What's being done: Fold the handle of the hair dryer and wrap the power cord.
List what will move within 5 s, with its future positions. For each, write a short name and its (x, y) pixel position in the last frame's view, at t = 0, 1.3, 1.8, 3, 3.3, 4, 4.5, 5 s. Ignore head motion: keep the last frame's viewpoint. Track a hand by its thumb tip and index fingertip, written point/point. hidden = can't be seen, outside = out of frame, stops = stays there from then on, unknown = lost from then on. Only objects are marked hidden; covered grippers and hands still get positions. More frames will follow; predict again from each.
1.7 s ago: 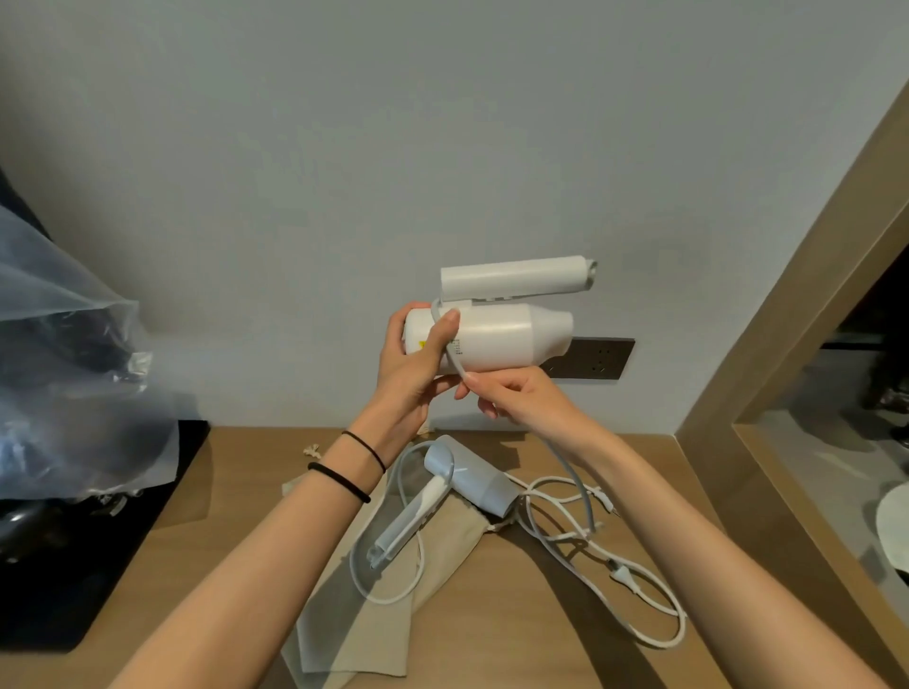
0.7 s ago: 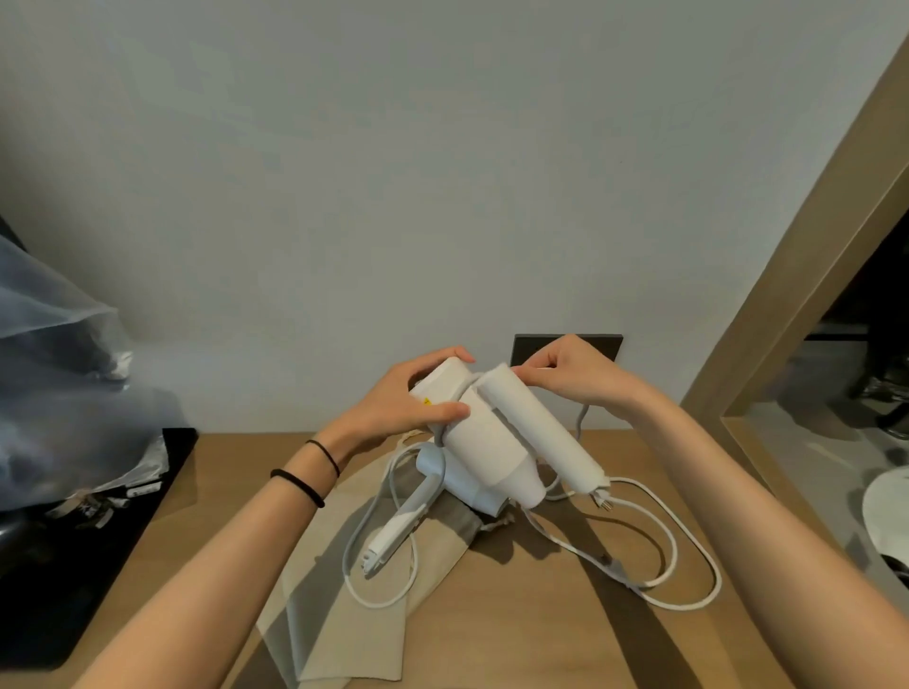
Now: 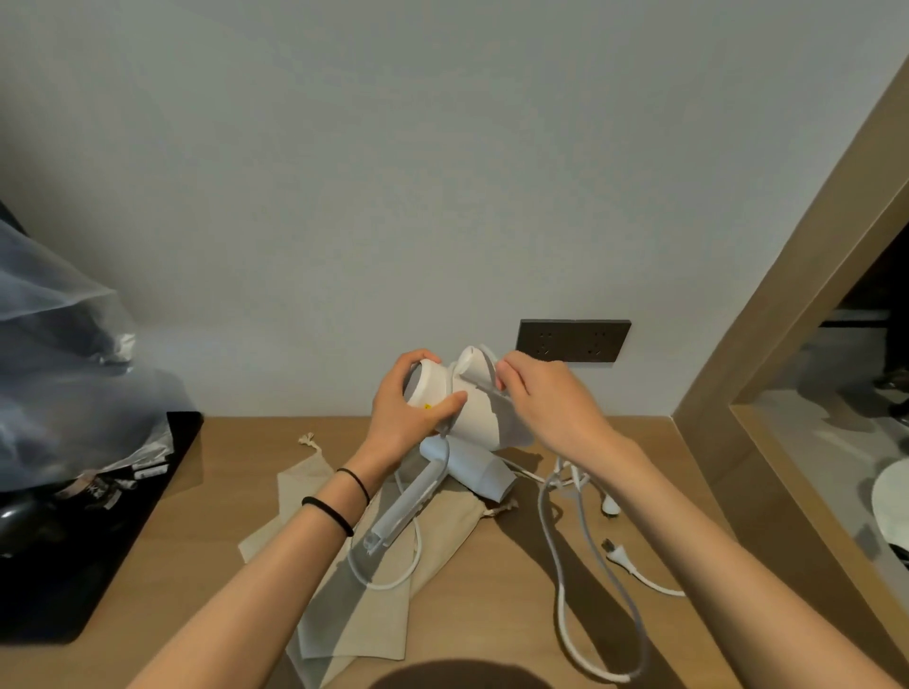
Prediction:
white folding hair dryer with cord: (466, 401) (468, 396) (487, 454) (459, 408) (461, 381) (477, 339) (469, 412) (490, 446)
left hand: (463, 394)/(439, 363) (425, 383)/(440, 363) (464, 429)/(469, 392) (458, 404)/(438, 367) (452, 377)/(424, 354) (434, 338)/(428, 323) (436, 407)/(451, 367) (466, 418)/(472, 382)
right hand: (500, 364)/(502, 389) (514, 408)/(523, 423) (512, 392)/(513, 416) (499, 384)/(494, 403) (487, 392)/(483, 416) (502, 409)/(526, 441) (538, 418)/(553, 429) (525, 377)/(521, 399)

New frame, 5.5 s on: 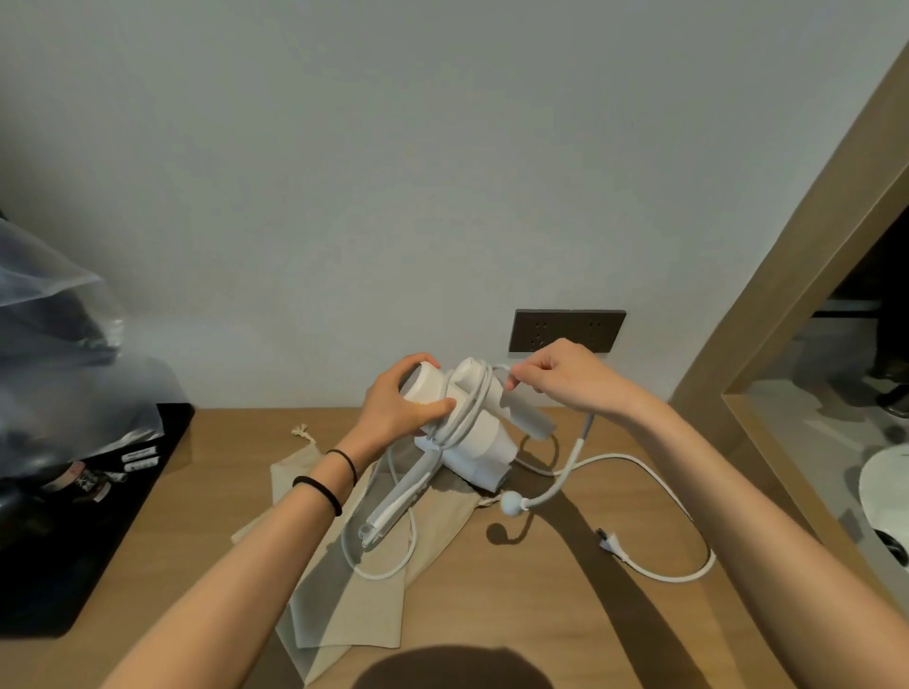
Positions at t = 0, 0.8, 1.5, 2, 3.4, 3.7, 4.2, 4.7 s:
white folding hair dryer with cord: (473, 419) (460, 487) (477, 546) (491, 547) (494, 558) (494, 561) (497, 570) (494, 561)
left hand: (453, 404)/(442, 370) (449, 473)/(425, 456) (463, 528)/(440, 518) (490, 557)/(491, 513) (484, 587)/(479, 546) stops
right hand: (511, 366)/(507, 395) (483, 468)/(489, 494) (491, 530)/(492, 550) (503, 547)/(503, 564) outside (515, 632)/(512, 593) (522, 605)/(503, 612) (523, 636)/(523, 600)

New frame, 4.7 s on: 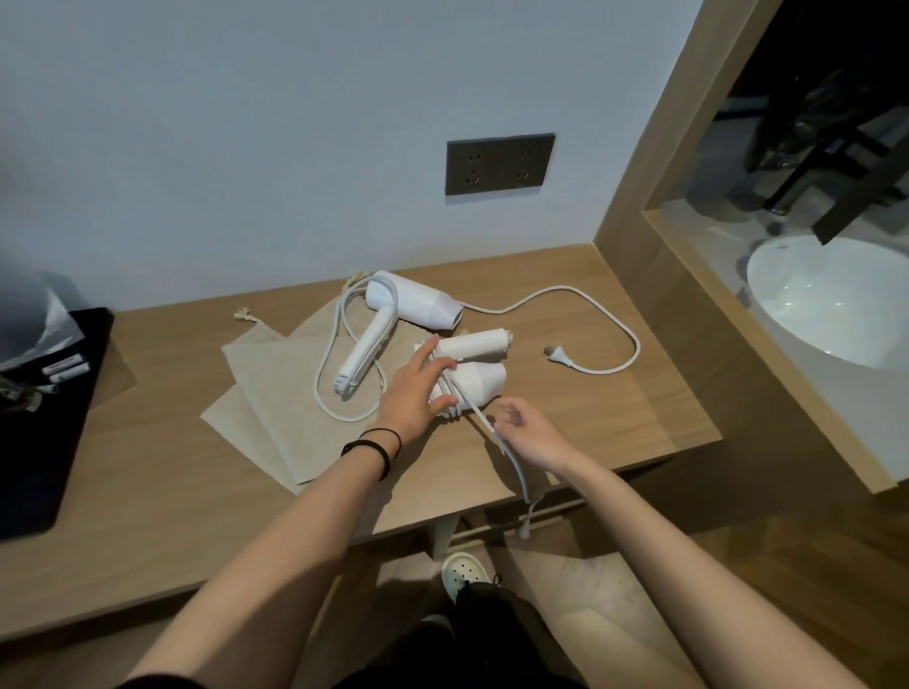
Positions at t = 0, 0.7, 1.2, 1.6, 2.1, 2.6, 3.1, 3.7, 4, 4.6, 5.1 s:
white folding hair dryer with cord: (462, 378) (461, 370) (452, 374) (458, 374) (458, 348) (462, 319) (487, 367) (467, 372) (459, 376) (442, 365) (450, 358)
left hand: (452, 401)/(453, 367) (452, 385)/(440, 329) (440, 379)/(410, 339) (441, 367)/(414, 374) (425, 335)/(419, 340) (417, 301)/(430, 296) (454, 327)/(453, 311) (436, 338)/(430, 341) (424, 354)/(414, 361) (414, 342)/(407, 358) (443, 369)/(439, 345)
right hand: (495, 420)/(492, 399) (465, 387)/(459, 409) (461, 397)/(463, 421) (472, 398)/(477, 422) (476, 376)/(472, 401) (513, 334)/(532, 340) (512, 296)/(515, 320) (496, 304)/(507, 325) (475, 331)/(495, 350) (460, 373)/(444, 332) (462, 367)/(440, 345)

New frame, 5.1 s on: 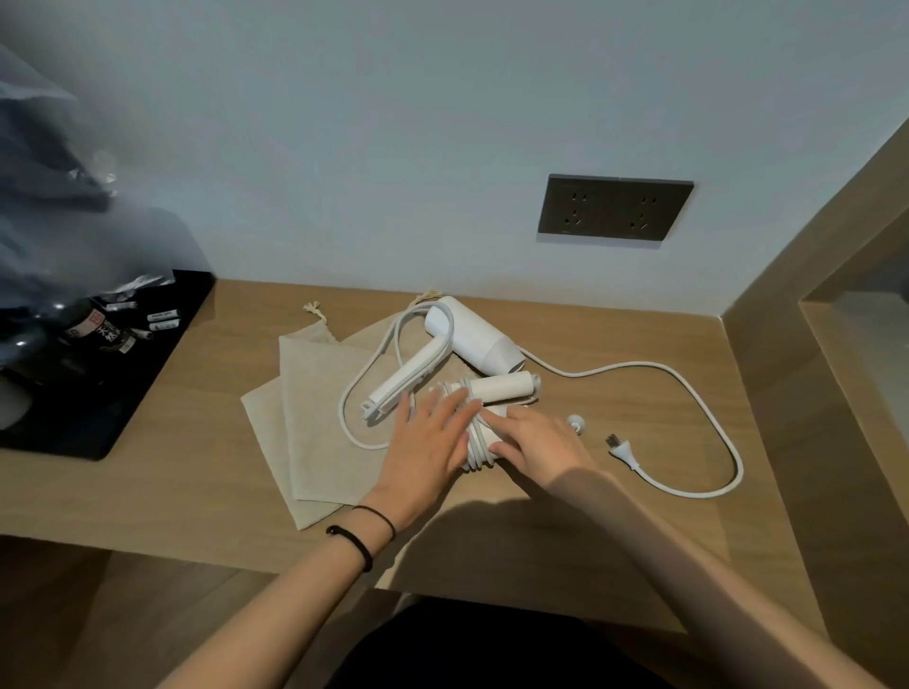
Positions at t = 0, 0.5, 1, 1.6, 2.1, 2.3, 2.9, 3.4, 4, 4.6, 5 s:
white folding hair dryer with cord: (480, 422) (487, 421) (474, 422) (475, 427) (488, 400) (485, 389) (471, 404) (481, 417) (497, 435) (496, 453) (499, 452)
left hand: (466, 434)/(473, 402) (474, 416)/(479, 392) (507, 434)/(524, 430) (500, 420)/(516, 425) (523, 387)/(526, 366) (508, 338)/(513, 367) (473, 341)/(464, 373) (487, 347)/(492, 328) (498, 362)/(502, 363) (493, 382)/(482, 383) (490, 375)/(483, 376)
right hand: (489, 437)/(475, 402) (555, 404)/(549, 406) (554, 410)/(549, 402) (536, 464)/(536, 438) (527, 371)/(531, 368) (513, 345)/(518, 331) (510, 327)/(516, 322) (515, 336)/(517, 327) (522, 356)/(521, 336) (513, 390)/(508, 336) (531, 407)/(521, 357)

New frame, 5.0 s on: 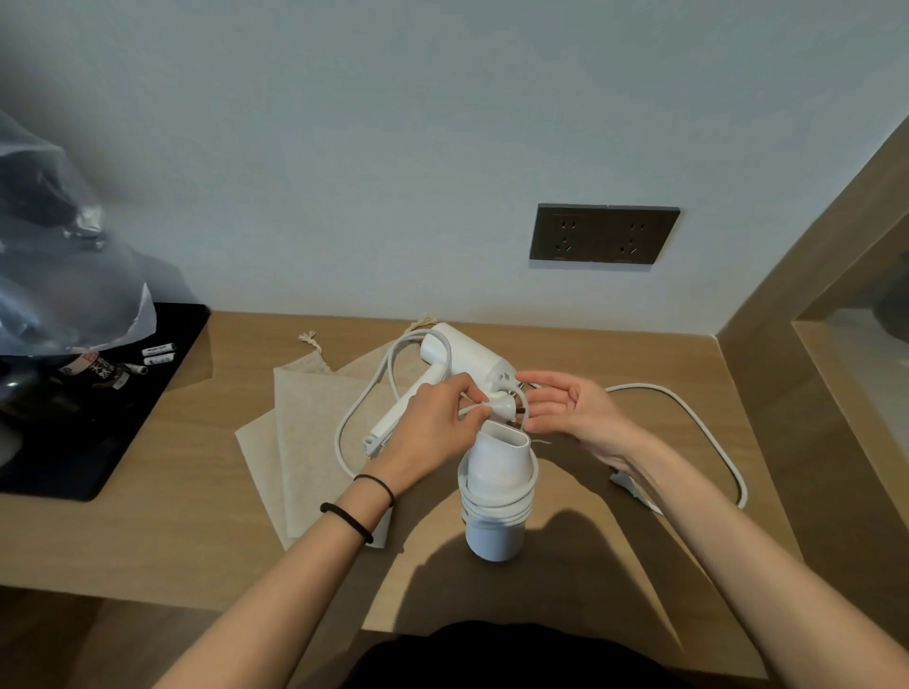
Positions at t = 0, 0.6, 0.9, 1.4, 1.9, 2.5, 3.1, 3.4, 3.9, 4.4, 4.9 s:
white folding hair dryer with cord: (497, 483) (497, 504) (501, 509) (512, 507) (516, 508) (521, 509) (516, 489) (500, 462) (504, 442) (509, 441) (511, 445)
left hand: (486, 405)/(478, 406) (494, 421)/(488, 419) (497, 425)/(491, 421) (498, 423)/(492, 420) (503, 425)/(488, 433) (493, 426)/(475, 413) (507, 410)/(505, 397) (497, 386)/(493, 377) (503, 368)/(485, 386) (499, 363)/(472, 391) (485, 383)/(469, 409)
right hand: (528, 436)/(516, 385) (520, 420)/(511, 407) (517, 424)/(509, 406) (512, 439)/(510, 409) (528, 429)/(512, 408) (519, 413)/(512, 406) (566, 347)/(567, 326) (591, 304)/(589, 280) (594, 298)/(601, 273) (558, 331)/(561, 311) (518, 379)/(522, 362)

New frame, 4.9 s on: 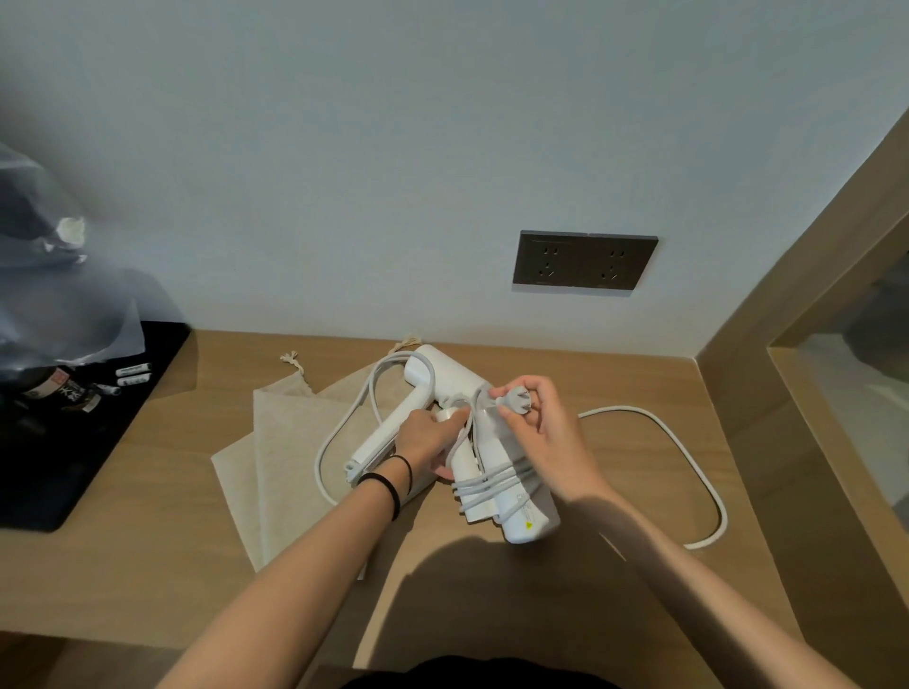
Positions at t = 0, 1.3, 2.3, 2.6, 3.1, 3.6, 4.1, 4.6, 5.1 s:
white folding hair dryer with cord: (494, 473) (515, 465) (627, 370) (622, 375) (621, 370) (624, 372) (622, 371) (646, 374) (645, 369)
left hand: (469, 408)/(452, 434) (478, 418)/(484, 423) (576, 339)/(583, 340) (578, 352)/(579, 351) (572, 344)/(576, 347) (599, 360)/(564, 336) (608, 374)/(590, 343) (621, 378)/(604, 344) (606, 368)/(605, 345)
right hand: (501, 407)/(504, 390) (497, 504)/(529, 425) (616, 409)/(628, 346) (618, 417)/(622, 353) (606, 386)/(625, 339) (649, 336)/(643, 340) (630, 385)/(626, 357) (707, 363)/(688, 348) (685, 361)/(669, 340)

